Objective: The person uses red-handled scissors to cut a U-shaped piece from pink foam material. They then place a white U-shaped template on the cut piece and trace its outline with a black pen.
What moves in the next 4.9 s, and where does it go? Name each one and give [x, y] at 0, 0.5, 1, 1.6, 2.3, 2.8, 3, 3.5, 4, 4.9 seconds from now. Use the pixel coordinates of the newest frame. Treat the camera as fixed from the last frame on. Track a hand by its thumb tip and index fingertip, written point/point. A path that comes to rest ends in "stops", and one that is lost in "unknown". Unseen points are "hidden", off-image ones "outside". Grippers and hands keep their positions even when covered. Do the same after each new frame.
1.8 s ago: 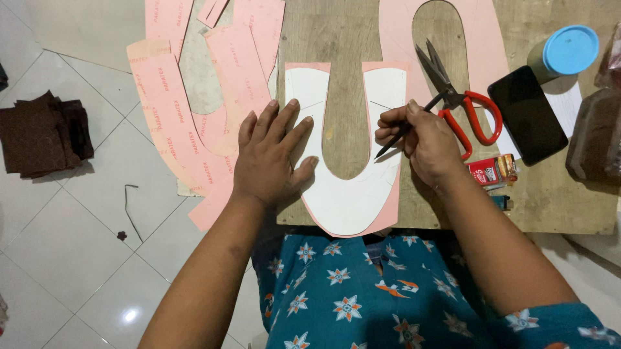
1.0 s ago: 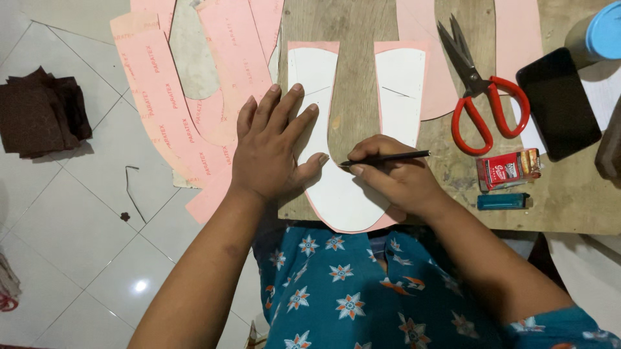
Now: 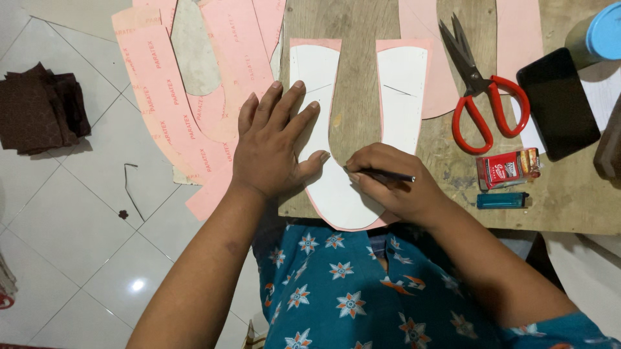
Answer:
black pen: [380, 174] [375, 166] [379, 165] [424, 151] [420, 143] [407, 129] [414, 129] [413, 131] [418, 129] [408, 133]
right hand: [355, 180]/[352, 169] [349, 172]/[346, 161] [354, 175]/[351, 165] [390, 163]/[388, 155] [388, 155]/[391, 150] [383, 153]/[388, 151] [386, 151]/[389, 147] [386, 152]/[389, 145] [388, 148]/[392, 144] [382, 156]/[384, 151]

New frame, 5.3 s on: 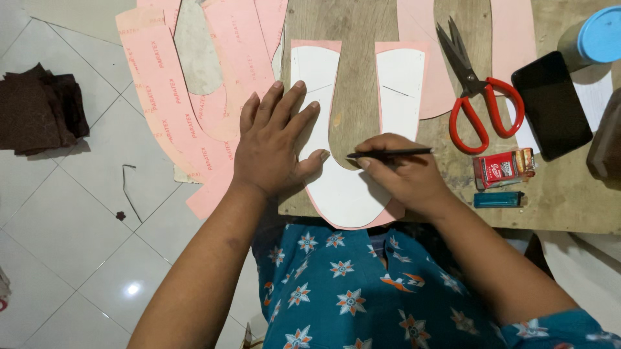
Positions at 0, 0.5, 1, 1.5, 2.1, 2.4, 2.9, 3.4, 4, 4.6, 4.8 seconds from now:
black pen: [390, 153] [378, 159] [394, 157] [420, 135] [433, 127] [428, 131] [430, 128] [435, 125] [437, 124] [441, 96] [434, 95]
right hand: [365, 165]/[362, 153] [355, 168]/[349, 155] [371, 165]/[367, 159] [394, 147]/[394, 144] [405, 135]/[402, 134] [400, 141]/[396, 141] [403, 137]/[397, 140] [408, 131]/[403, 131] [409, 129]/[402, 131] [411, 101]/[412, 94] [405, 96]/[408, 93]

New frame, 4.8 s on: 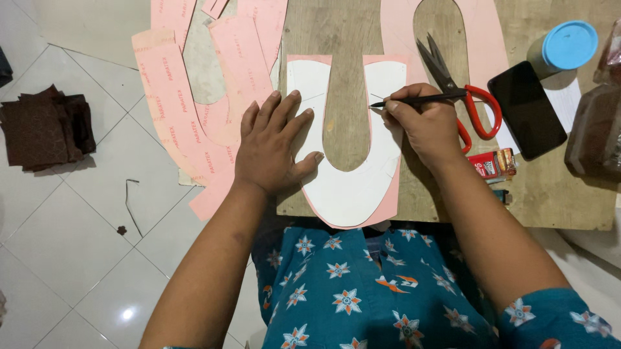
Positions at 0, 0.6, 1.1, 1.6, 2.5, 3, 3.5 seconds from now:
black pen: [417, 100] [417, 100] [417, 102] [417, 103] [417, 103] [421, 104] [419, 113]
right hand: [391, 102]/[393, 100] [391, 103]/[393, 101] [391, 105]/[393, 103] [390, 108]/[393, 104] [390, 109]/[393, 106] [393, 110]/[395, 107] [393, 116]/[394, 113]

